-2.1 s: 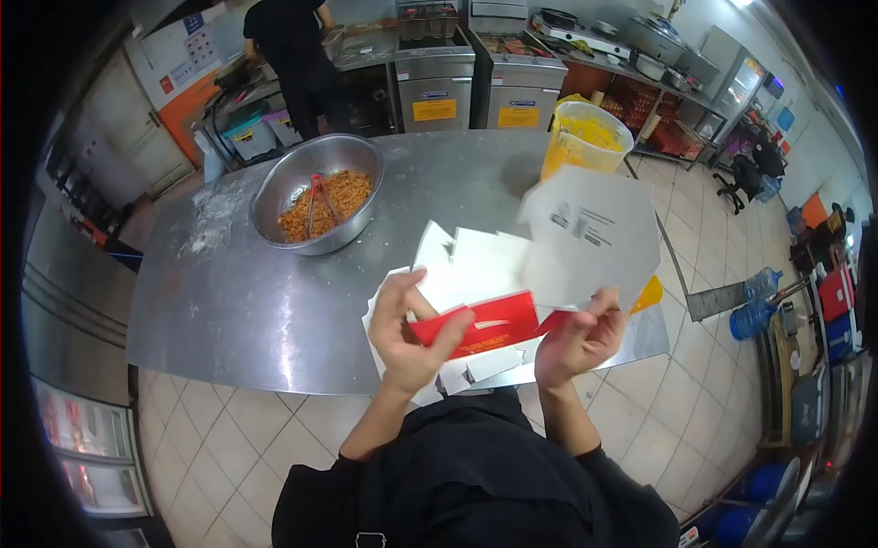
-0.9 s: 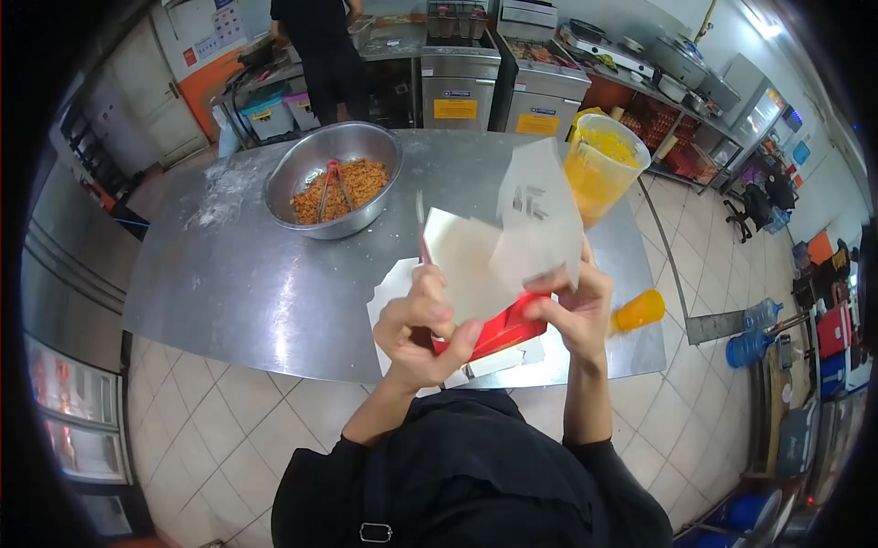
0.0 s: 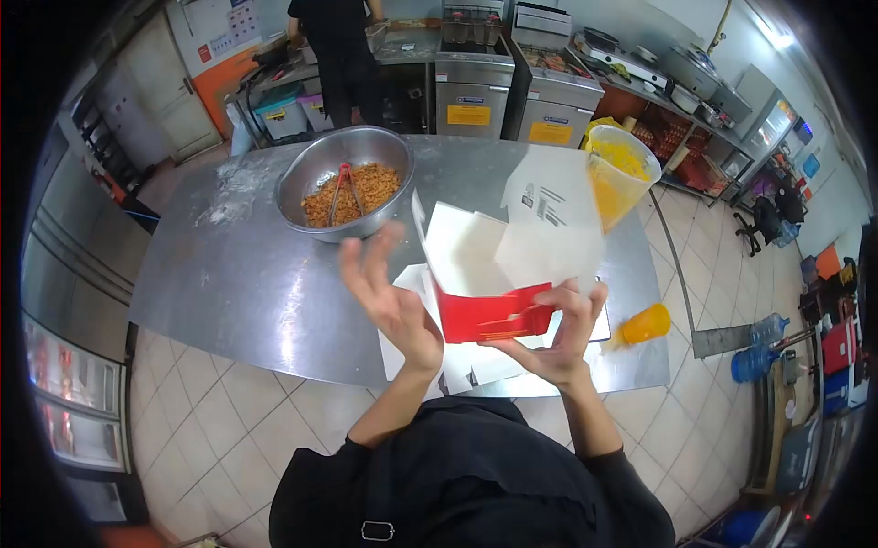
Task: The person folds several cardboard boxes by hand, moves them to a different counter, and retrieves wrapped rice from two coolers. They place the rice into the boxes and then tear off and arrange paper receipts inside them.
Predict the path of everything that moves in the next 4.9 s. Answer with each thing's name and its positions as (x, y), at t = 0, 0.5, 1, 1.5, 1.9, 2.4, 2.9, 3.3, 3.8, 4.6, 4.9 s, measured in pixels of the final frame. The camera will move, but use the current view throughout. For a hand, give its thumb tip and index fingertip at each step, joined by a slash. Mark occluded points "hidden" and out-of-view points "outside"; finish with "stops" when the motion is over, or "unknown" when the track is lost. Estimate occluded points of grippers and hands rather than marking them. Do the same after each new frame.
red and white cardboard box: (491, 271) (462, 259) (447, 258) (368, 270) (331, 293) stops
red and white cardboard box: (466, 363) (466, 363) (466, 363) (466, 363) (453, 326) (462, 324) (468, 316) (462, 276) (440, 311) (455, 295) (466, 298)
left hand: (444, 288)/(373, 240) (440, 268)/(453, 258) (495, 291)/(393, 280) (382, 298)/(357, 286) (341, 350)/(303, 356) (474, 310)/(477, 317) (482, 296)/(486, 291) (499, 297)/(502, 279) (354, 281)/(390, 254) (455, 288)/(475, 283) (466, 310)/(478, 304)
right hand: (486, 337)/(538, 292) (503, 308)/(506, 288) (476, 290)/(496, 261) (474, 281)/(483, 239) (521, 368)/(512, 361) (547, 337)/(538, 293) (502, 318)/(511, 301) (510, 300)/(524, 299) (515, 370)/(484, 349) (491, 349)/(499, 340) (487, 333)/(503, 290)

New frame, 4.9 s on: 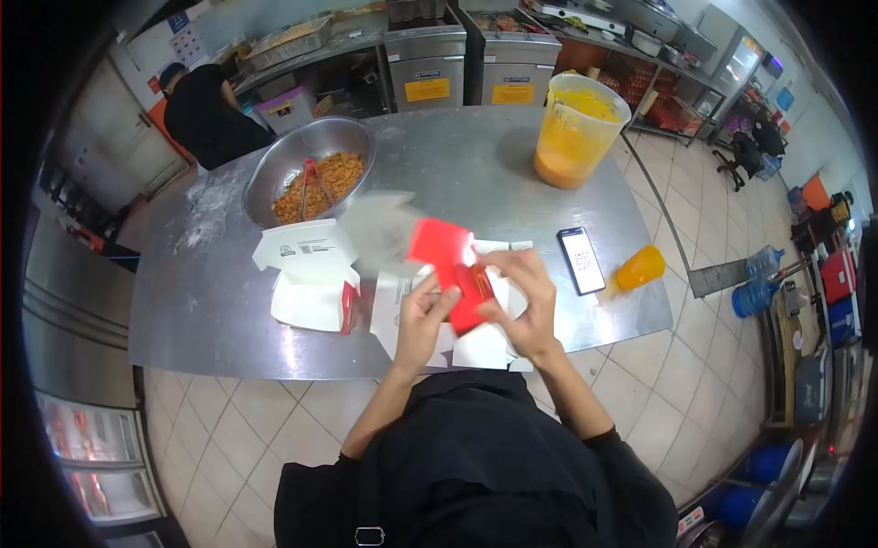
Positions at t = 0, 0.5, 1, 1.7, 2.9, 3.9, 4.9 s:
red and white cardboard box: (442, 267) (462, 268) (460, 211) stops
red and white cardboard box: (473, 342) (473, 342) (450, 294) (468, 321) (459, 291) (565, 246) (599, 302)
left hand: (445, 280)/(458, 272) (459, 247)/(436, 207) (485, 357)/(515, 293) (466, 317)/(475, 324) (382, 233)/(394, 220) (549, 261)/(572, 250) (578, 292)/(536, 256)
right hand: (469, 300)/(478, 252) (485, 269)/(479, 245) (523, 356)/(517, 337) (499, 320)/(505, 307) (539, 333)/(529, 312) (607, 297)/(615, 278) (601, 293)/(589, 273)

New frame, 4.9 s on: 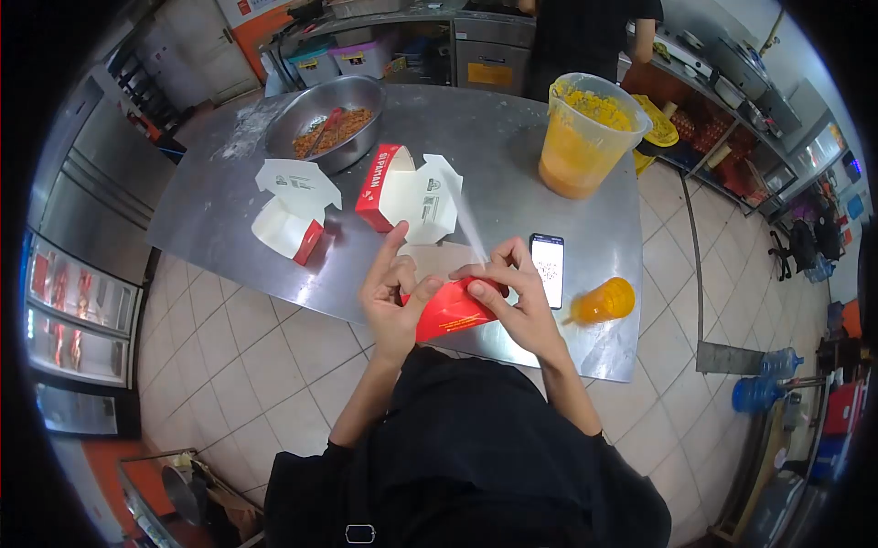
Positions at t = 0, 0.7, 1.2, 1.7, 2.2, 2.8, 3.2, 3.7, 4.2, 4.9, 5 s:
red and white cardboard box: (291, 222) (291, 222) (256, 233) (341, 212) (364, 215) (712, 266) (782, 347) (806, 367) (820, 359) (828, 371) (825, 369)
red and white cardboard box: (401, 192) (401, 192) (401, 192) (414, 160) (424, 172) (801, 241) (797, 372) (805, 398) (821, 373) (835, 374) (835, 369)
red and white cardboard box: (450, 290) (432, 290) (421, 289) (517, 354) (645, 515) (763, 444) (798, 404) (809, 416) (829, 383) (848, 390) (851, 382)
left hand: (440, 274)/(403, 221) (342, 256)/(327, 230) (302, 215)/(309, 187) (382, 166)/(377, 155) (387, 126)/(382, 130) (790, 230)/(778, 212) (801, 355)/(796, 350) (813, 381)/(811, 379) (827, 361)/(826, 363) (833, 371)/(830, 369) (830, 364)/(828, 364)
right hand: (475, 288)/(474, 263) (541, 311)/(552, 301) (454, 340)/(454, 314) (478, 419)/(495, 414) (616, 526)/(616, 528) (770, 444)/(773, 435) (797, 386)/(801, 391) (808, 407)/(809, 410) (830, 379)/(827, 376) (845, 383)/(843, 382) (848, 379)/(846, 377)

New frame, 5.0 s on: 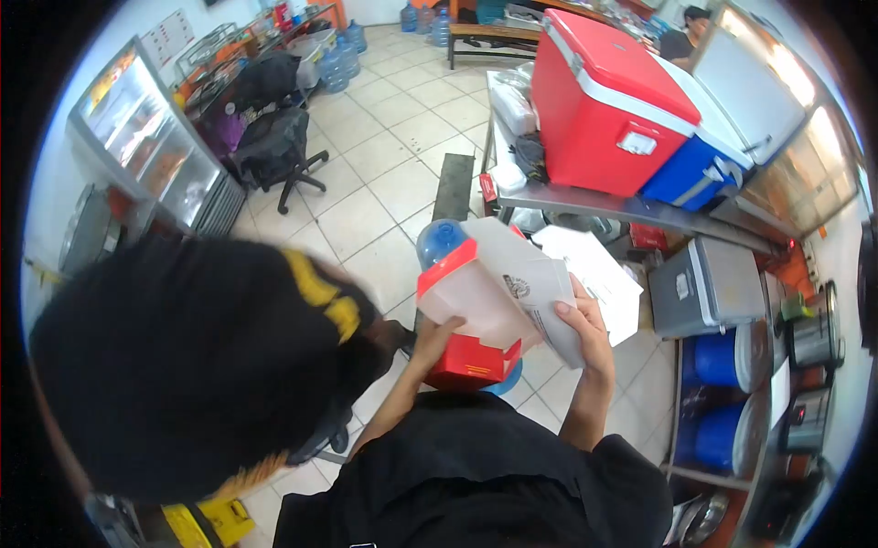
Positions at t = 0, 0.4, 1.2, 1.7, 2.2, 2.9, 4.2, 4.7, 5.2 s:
red and white cardboard box: (471, 363) (431, 343) (355, 173) (386, 86) (462, 50) (583, 50) (683, 79) (673, 76) (672, 75)
red and white cardboard box: (487, 290) (413, 269) (366, 107) (390, 39) (471, 18) (596, 22) (672, 67) stops
red and white cardboard box: (587, 281) (450, 224) (427, 102) (457, 43) (549, 76) (671, 72) hidden (697, 87) (697, 87)
left hand: (462, 312)/(461, 306) (396, 291)/(397, 288) (350, 119)/(353, 122) (378, 53)/(384, 55) (464, 24)/(468, 27) (587, 27)/(587, 28) (664, 54)/(663, 63) (669, 54)/(676, 57) (669, 55)/(675, 58)
right hand: (562, 297)/(545, 295) (426, 229)/(441, 221) (385, 90)/(387, 86) (464, 13)/(470, 11) (538, 53)/(540, 52) (650, 49)/(652, 47) (678, 65)/(679, 61) (683, 67)/(683, 68) (683, 65)/(684, 67)

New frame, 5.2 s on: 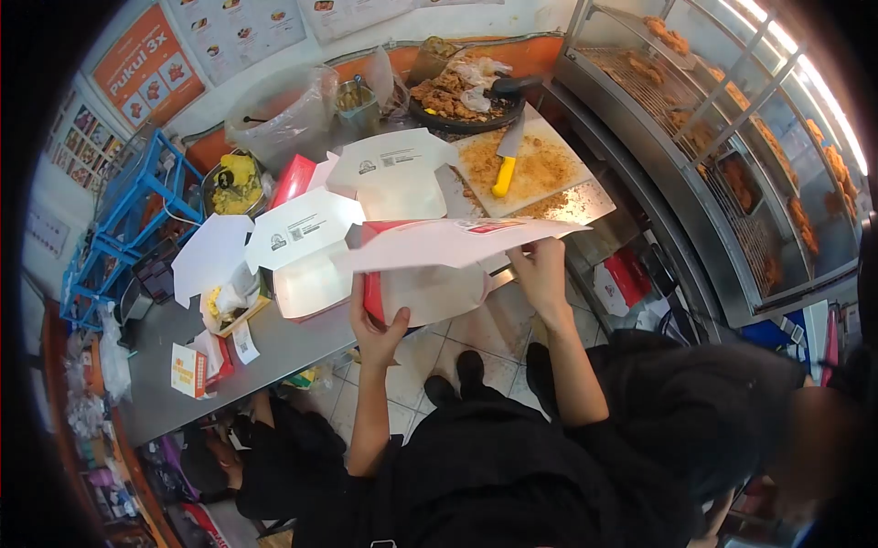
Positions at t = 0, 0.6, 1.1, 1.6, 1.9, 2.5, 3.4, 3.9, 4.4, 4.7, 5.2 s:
red and white cardboard box: (428, 274) (419, 243) (421, 258) (403, 226) (360, 286) (483, 365) (483, 365) (479, 284) (503, 269) (510, 262) hidden
left hand: (404, 305)/(354, 258) (381, 278)/(374, 243) (434, 289)/(367, 249) (387, 231)/(343, 238) (504, 348)/(476, 352) (415, 316)/(388, 311) (465, 359)/(436, 342) (466, 293)/(439, 289) (502, 271)/(481, 272) (548, 272)/(529, 263) (630, 276)/(625, 281)
right hand: (504, 235)/(505, 230) (504, 229)/(506, 225) (502, 233)/(505, 222) (610, 257)/(610, 249) (599, 313)/(601, 310) (608, 304)/(611, 287) (607, 297)/(608, 294) (614, 294)/(613, 282) (617, 300)/(619, 297) (644, 282)/(646, 278) (645, 293)/(647, 274)

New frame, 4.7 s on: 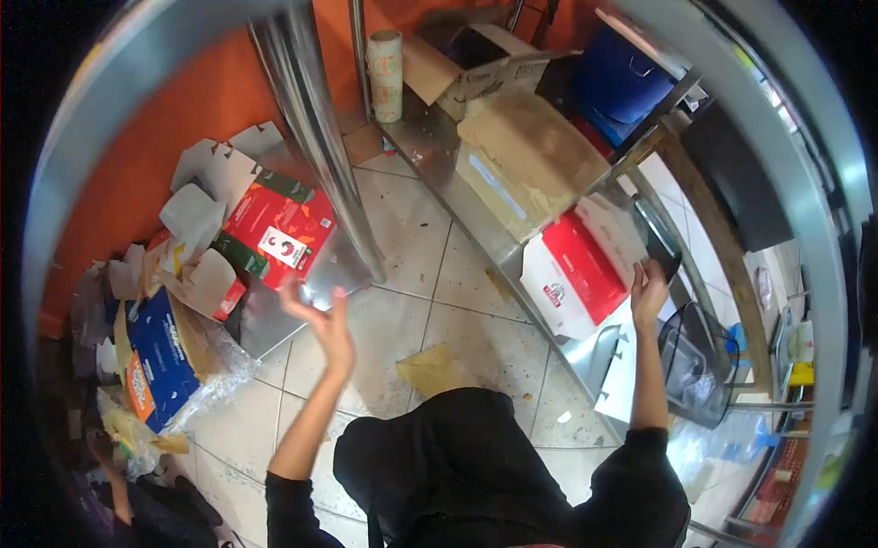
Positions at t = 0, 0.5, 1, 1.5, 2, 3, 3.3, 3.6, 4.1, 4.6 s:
red and white cardboard box blank: (615, 240) (580, 353) hidden hidden hidden hidden hidden hidden hidden hidden
left hand: (341, 287)/(291, 272) (606, 330)/(579, 341) unknown
right hand: (634, 269)/(639, 261) (708, 488)/(756, 330) unknown

